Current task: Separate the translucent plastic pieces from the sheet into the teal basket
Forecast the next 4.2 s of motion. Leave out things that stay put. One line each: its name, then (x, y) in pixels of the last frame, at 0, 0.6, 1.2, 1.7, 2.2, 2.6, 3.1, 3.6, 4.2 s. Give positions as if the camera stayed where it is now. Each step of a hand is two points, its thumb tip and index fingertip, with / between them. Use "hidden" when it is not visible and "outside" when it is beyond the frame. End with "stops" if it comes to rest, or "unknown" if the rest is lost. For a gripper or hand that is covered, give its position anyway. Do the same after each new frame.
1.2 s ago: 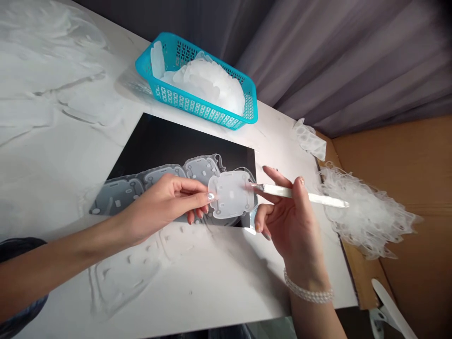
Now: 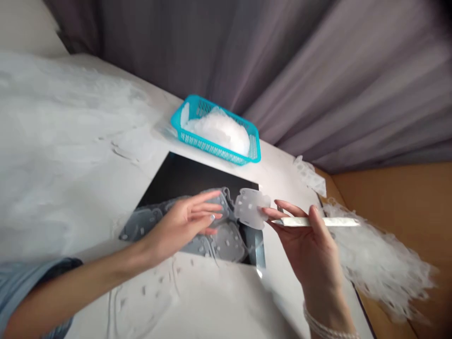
white craft knife: (314, 222) (304, 170) (298, 187) (255, 203) (244, 208) (247, 229) (227, 240) (226, 244) (268, 209)
translucent plastic sheet: (177, 252) (181, 238) (192, 228) (190, 235) (187, 236) (187, 239) (186, 239) (184, 239) (189, 233)
translucent plastic piece: (215, 202) (215, 202) (223, 194) (219, 190) (219, 190) (219, 190) (219, 190) (219, 190) (232, 190)
translucent plastic piece: (229, 242) (229, 242) (236, 231) (241, 232) stops
translucent plastic piece: hidden (197, 251) (210, 241) stops
left hand: (218, 211)/(220, 191) (199, 196)/(205, 183) (212, 184)/(212, 184) (192, 214)/(213, 208) (193, 216)/(213, 208) (200, 216)/(213, 205) (199, 218)/(209, 208) (201, 222)/(207, 207) (199, 221)/(212, 203)
right hand: (312, 203)/(278, 201) (287, 159)/(268, 164) (288, 176)/(270, 185) (230, 195)/(223, 194) (219, 199)/(211, 199) (220, 208)/(212, 209) (213, 208)/(206, 197) (210, 212)/(207, 199) (253, 193)/(246, 183)

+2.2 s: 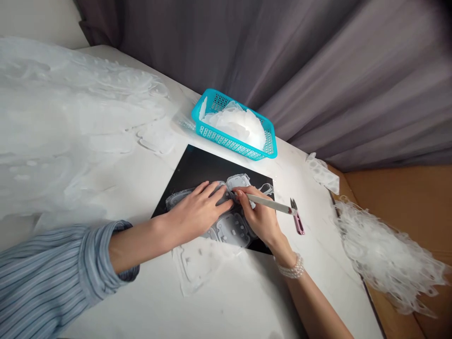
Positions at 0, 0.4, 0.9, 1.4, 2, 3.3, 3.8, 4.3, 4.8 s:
white craft knife: (264, 202) (268, 222) (246, 231) (245, 235) (286, 204) (288, 241) (305, 215) (300, 211) (302, 220)
translucent plastic sheet: (208, 226) (208, 228) (207, 228) (205, 228) (210, 224) (224, 233) stops
translucent plastic piece: (239, 183) (239, 183) (239, 183) (239, 183) (252, 184) (235, 210) (229, 197) (235, 198) (234, 191)
left hand: (213, 208)/(231, 201) (219, 208)/(231, 198) (218, 210)/(226, 200) (221, 213)/(224, 200) (219, 213)/(229, 196) (247, 215)/(246, 226) (230, 177)/(238, 176) (222, 177)/(238, 179) (220, 183)/(229, 178)
right hand: (239, 192)/(231, 192) (241, 201)/(232, 202) (232, 201)/(225, 191) (229, 204)/(225, 192) (272, 188)/(264, 179) (252, 206)/(273, 220) (270, 190)/(288, 203) (255, 191)/(277, 200) (256, 192)/(277, 206)

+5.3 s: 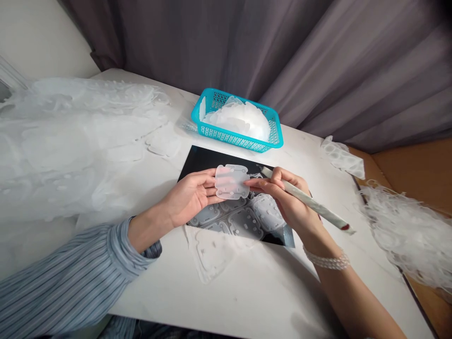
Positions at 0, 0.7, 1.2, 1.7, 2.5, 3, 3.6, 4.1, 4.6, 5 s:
white craft knife: (305, 199) (322, 124) (329, 193) (311, 250) (292, 278) (280, 282) (430, 268) outside (297, 209) (296, 189)
translucent plastic sheet: (227, 223) (223, 222) (227, 218) (220, 216) (217, 216) (217, 212) (222, 214) (225, 218) stops
translucent plastic piece: (268, 212) (268, 212) (270, 212) (269, 208) (269, 208) (269, 206) (330, 214) (253, 220) (250, 224) (254, 233)
left hand: (219, 178)/(232, 168) (222, 186)/(234, 175) (245, 219)/(253, 209) (250, 240)/(260, 224) (248, 241)/(257, 224) (247, 240)/(253, 221) (254, 240)/(263, 225) (266, 221)/(268, 224) (272, 230)/(268, 232) (273, 234)/(273, 242)
right hand: (261, 179)/(278, 190) (303, 102)/(300, 113) (311, 173)/(292, 177) (276, 226)/(268, 218) (270, 238)/(258, 228) (261, 233)/(249, 217) (382, 229)/(373, 219) (415, 253)/(330, 232) (272, 220)/(269, 227) (293, 201)/(288, 207)

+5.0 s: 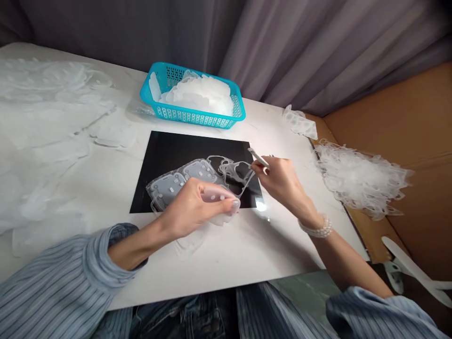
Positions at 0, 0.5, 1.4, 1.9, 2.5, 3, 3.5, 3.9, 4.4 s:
white craft knife: (258, 158) (287, 185) (277, 188) (402, 168) (252, 146) (289, 112) (254, 184) (248, 198) (251, 224)
translucent plastic sheet: (189, 193) (189, 193) (189, 193) (189, 193) (201, 195) (203, 181) (193, 180) stops
translucent plastic piece: (220, 202) (216, 197) (222, 201) (343, 164) hidden hidden hidden hidden hidden
translucent plastic piece: hidden hidden hidden (229, 192) (223, 193) (221, 185) (213, 179) stops
translucent plastic piece: (201, 171) (201, 171) (201, 171) (201, 171) (202, 171) (204, 160) (195, 160) stops
left hand: (237, 199)/(238, 206) (238, 193)/(244, 182) (234, 188)/(236, 190) (216, 178)/(212, 154) (195, 165)/(193, 162) (197, 151)/(203, 146) (208, 210)/(213, 196) (207, 210)/(214, 194) (206, 209)/(212, 196)
right hand: (258, 169)/(255, 176) (240, 193)/(233, 193) (244, 188)/(241, 195) (350, 155)/(351, 167) (244, 151)/(250, 162) (268, 108)/(262, 126) (227, 181)/(225, 182) (220, 192)/(213, 189) (224, 204)/(213, 202)

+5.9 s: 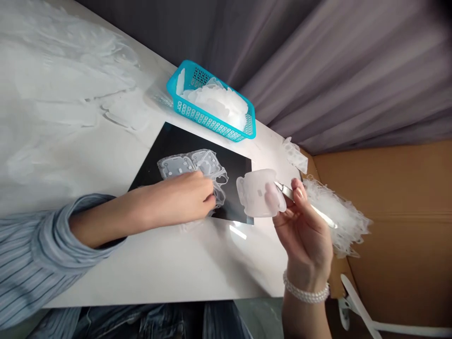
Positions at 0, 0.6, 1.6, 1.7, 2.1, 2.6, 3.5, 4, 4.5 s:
white craft knife: (307, 205) (280, 193) (309, 196) (309, 197) (309, 197) (308, 151) (192, 190) (236, 189) (302, 189)
translucent plastic sheet: hidden (186, 177) (186, 177) (186, 177) (186, 177) (186, 177) (205, 186) (217, 194) (218, 183)
translucent plastic piece: (260, 193) (234, 184) (229, 175) (230, 176) (230, 177) (234, 145) hidden hidden hidden
translucent plastic piece: hidden (206, 160) (206, 160) (206, 160) (206, 160) (206, 160) hidden hidden (218, 168)
right hand: (291, 190)/(285, 180) (270, 181)/(258, 170) (282, 187)/(275, 190) (281, 186)/(275, 190) (281, 187)/(276, 197) (275, 141)/(267, 148) (194, 196)/(203, 181) (242, 190)/(239, 191) (297, 176)/(269, 187)

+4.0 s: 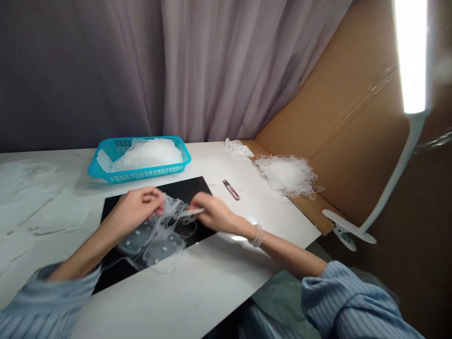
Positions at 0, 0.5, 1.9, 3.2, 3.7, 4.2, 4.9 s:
white craft knife: (191, 213) (233, 180) (168, 220) (194, 193) (190, 194) (182, 205) (190, 202)
translucent plastic sheet: (155, 234) (163, 222) (158, 227) (161, 241) stops
translucent plastic piece: hidden (168, 206) (151, 209) (148, 209) (152, 226) (146, 223) (136, 219)
left hand: (167, 196)/(164, 199) (164, 189)/(171, 179) (148, 235)/(151, 224) (141, 204)/(171, 213) (165, 222)/(169, 223) (162, 218)/(162, 228) (143, 207)/(152, 198)
right hand: (196, 210)/(195, 212) (221, 175)/(216, 193) (150, 219)/(150, 226) (172, 190)/(162, 192) (161, 206)/(181, 200) (159, 209)/(173, 201) (153, 204)/(179, 196)

